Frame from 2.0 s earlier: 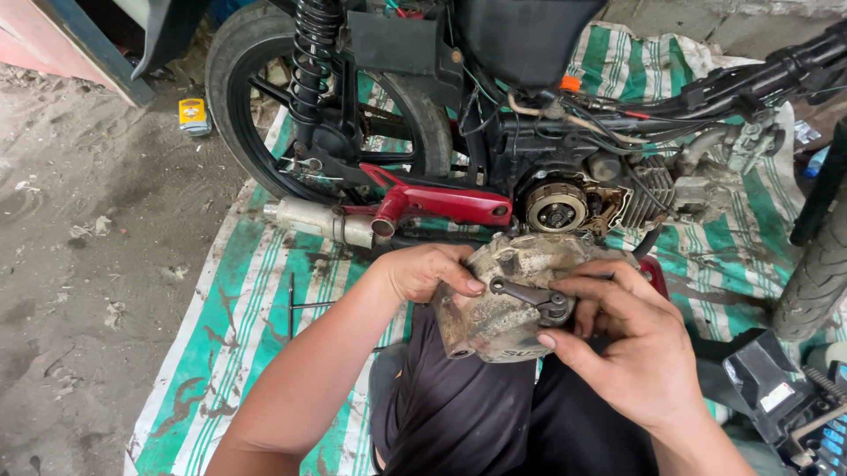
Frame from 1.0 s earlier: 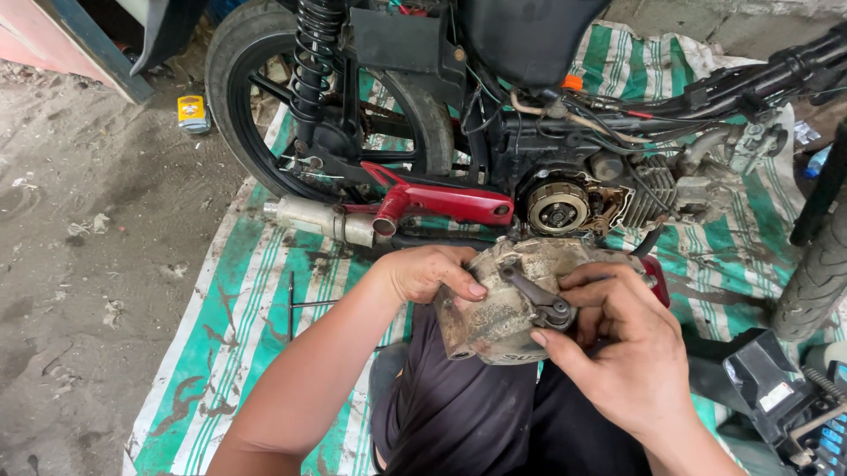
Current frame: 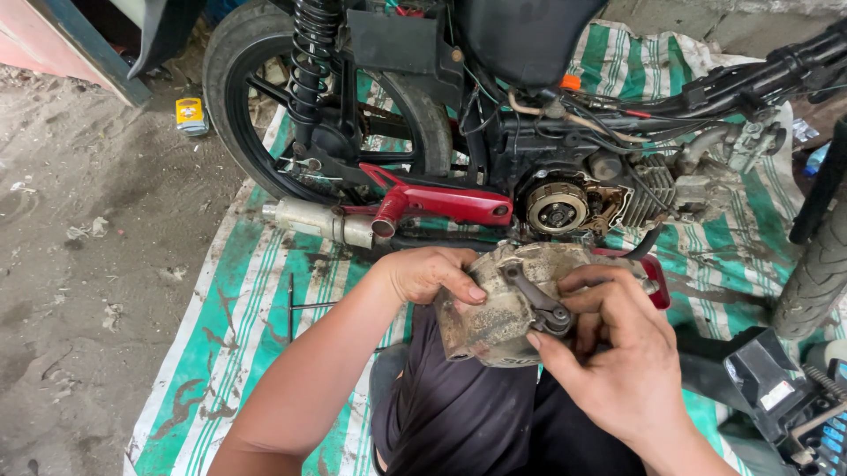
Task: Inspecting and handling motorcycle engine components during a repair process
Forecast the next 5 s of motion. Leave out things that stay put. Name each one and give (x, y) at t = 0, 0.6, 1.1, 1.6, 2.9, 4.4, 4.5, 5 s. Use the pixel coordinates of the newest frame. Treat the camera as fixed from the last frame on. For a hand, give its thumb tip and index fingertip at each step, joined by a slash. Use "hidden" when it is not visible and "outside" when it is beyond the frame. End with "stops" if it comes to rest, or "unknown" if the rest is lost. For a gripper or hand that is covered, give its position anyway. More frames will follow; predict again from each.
left hand: (475, 297)/(468, 297) (472, 300)/(458, 300) (467, 299)/(460, 296) (465, 299)/(467, 296) (461, 293)/(482, 282) (457, 294)/(467, 291) (456, 293)/(459, 290) (458, 294)/(468, 292)
right hand: (532, 333)/(571, 322) (539, 340)/(563, 322) (525, 330)/(565, 323) (524, 336)/(551, 314) (522, 328)/(552, 313) (518, 330)/(544, 308) (526, 333)/(539, 303) (515, 329)/(552, 314)

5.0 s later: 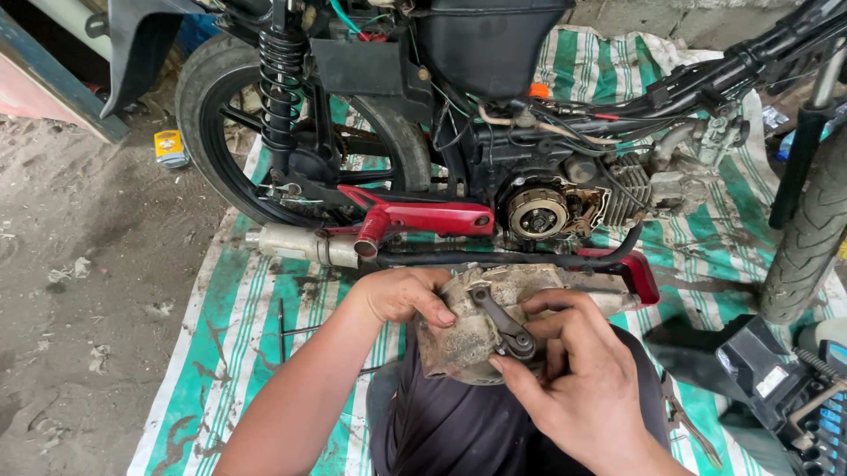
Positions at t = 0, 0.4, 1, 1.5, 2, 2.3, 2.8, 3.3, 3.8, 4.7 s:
metal engine clutch cover with lever: (504, 321) (504, 321) (506, 323) (506, 322) (511, 318) (514, 327) (513, 329) (539, 359) (586, 415) (589, 432)
left hand: (444, 320)/(454, 315) (444, 319)/(438, 321) (447, 322)/(456, 320) (444, 318)/(454, 313) (453, 315)/(455, 311) (455, 319)/(468, 312) (453, 319)/(475, 312) (504, 376)/(507, 377) outside outside
right hand: (499, 358)/(535, 340) (511, 369)/(524, 331) (499, 353)/(548, 351) (516, 370)/(523, 335) (509, 364)/(513, 318) (516, 381)/(518, 336) (512, 378)/(520, 328) (568, 412)/(571, 366) outside outside

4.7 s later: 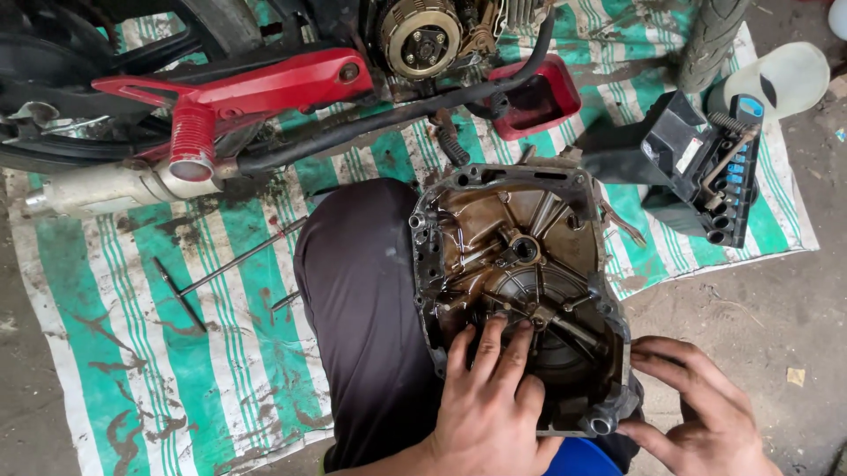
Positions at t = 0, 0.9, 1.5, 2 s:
right hand: (619, 428)/(634, 361) (616, 432)/(632, 358) (606, 437)/(631, 354) (622, 448)/(632, 350)

